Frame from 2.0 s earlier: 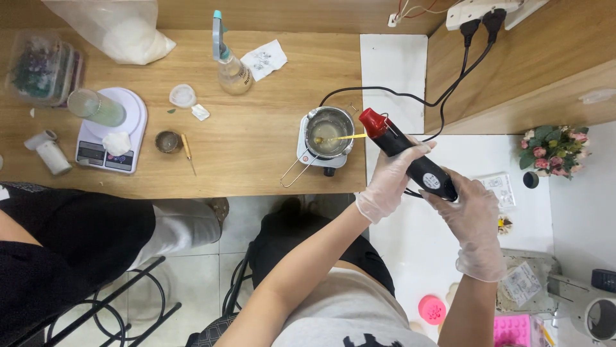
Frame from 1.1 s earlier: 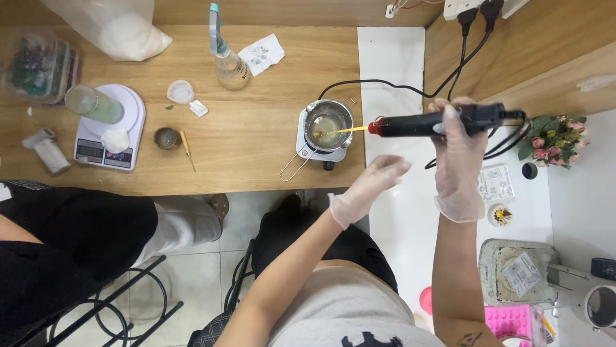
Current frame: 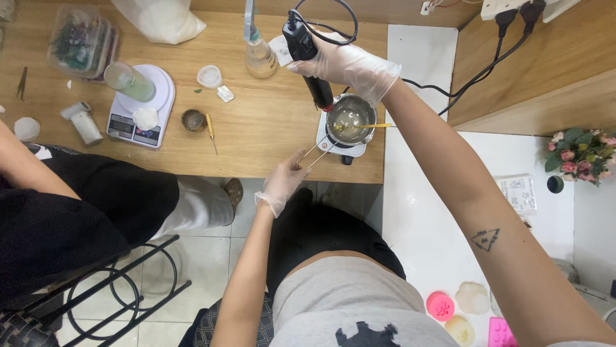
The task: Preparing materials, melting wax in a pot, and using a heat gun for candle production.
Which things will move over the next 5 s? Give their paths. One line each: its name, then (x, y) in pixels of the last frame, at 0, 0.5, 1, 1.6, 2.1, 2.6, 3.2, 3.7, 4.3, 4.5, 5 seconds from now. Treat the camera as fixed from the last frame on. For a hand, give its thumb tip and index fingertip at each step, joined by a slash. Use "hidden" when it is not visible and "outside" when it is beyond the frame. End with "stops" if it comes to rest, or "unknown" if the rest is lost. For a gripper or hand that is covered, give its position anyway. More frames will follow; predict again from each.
black heat gun with red nozzle: (308, 60) (303, 61) (299, 60) (299, 65) (297, 66) (299, 69) (297, 71) (295, 73) (290, 78) (287, 78) (281, 80)
left hand: (308, 171)/(302, 150) (307, 171)/(303, 151) (305, 171)/(302, 153) (305, 171)/(302, 153) (305, 172)/(301, 154) (304, 174)/(299, 155) (306, 172)/(299, 155) (306, 173)/(300, 156) (304, 173)/(297, 157) (303, 175)/(295, 158) (301, 177)/(293, 161)
right hand: (293, 70)/(299, 36) (286, 73)/(291, 43) (281, 76)/(285, 44) (281, 80)/(284, 49) (281, 80)/(283, 50) (283, 82)/(282, 50) (282, 83)/(280, 54) (281, 87)/(282, 62) (277, 91)/(278, 67) (274, 92)/(278, 69) (269, 97)/(272, 74)

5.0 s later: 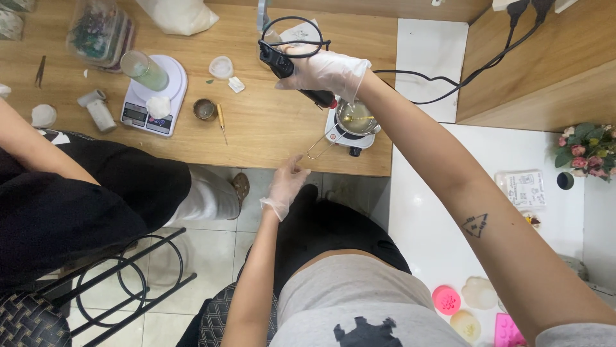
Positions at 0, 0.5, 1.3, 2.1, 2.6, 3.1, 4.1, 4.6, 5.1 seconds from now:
black heat gun with red nozzle: (292, 73) (295, 74) (297, 76) (298, 75) (298, 77) (291, 84) (318, 65) (321, 60) (350, 38)
left hand: (307, 172)/(301, 156) (308, 173)/(301, 157) (316, 148)/(319, 148) (308, 149)/(311, 146) (310, 174)/(311, 176) (362, 157)/(358, 157) (381, 152)/(377, 146) (348, 170)/(345, 163) (311, 146)/(319, 150)
right hand: (279, 89)/(283, 67) (283, 89)/(282, 63) (284, 89)/(287, 67) (284, 87)/(289, 64) (285, 91)/(287, 68) (282, 100)/(283, 76) (303, 81)/(304, 52) (307, 75)/(313, 48) (332, 47)/(342, 25)

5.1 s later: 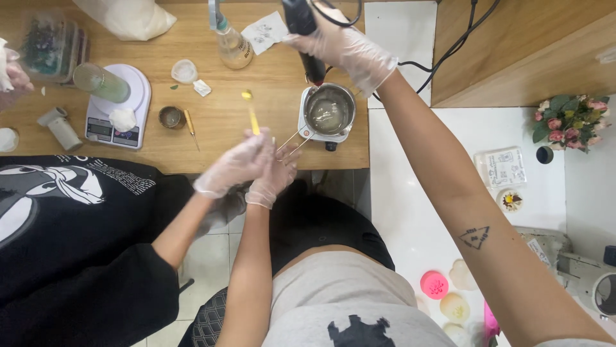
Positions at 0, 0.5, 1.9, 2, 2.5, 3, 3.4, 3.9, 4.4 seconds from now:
black heat gun with red nozzle: (304, 31) (377, 45) (256, 83) (256, 82) (257, 82) (261, 80) (264, 77) (266, 77) (261, 92)
left hand: (284, 145)/(294, 147) (265, 135)/(287, 133) (271, 136)/(292, 134) (272, 136)/(293, 134) (271, 135)/(293, 133) (271, 135)/(292, 134) (273, 137)/(293, 134) (279, 138)/(291, 145) (272, 135)/(293, 134)
right hand: (285, 44)/(294, 18) (380, 22)/(384, 18) (242, 99)/(248, 79) (242, 99)/(249, 79) (243, 100)/(246, 73) (245, 98)/(246, 74) (248, 94)/(250, 70) (251, 97)/(245, 63) (248, 110)/(250, 84)

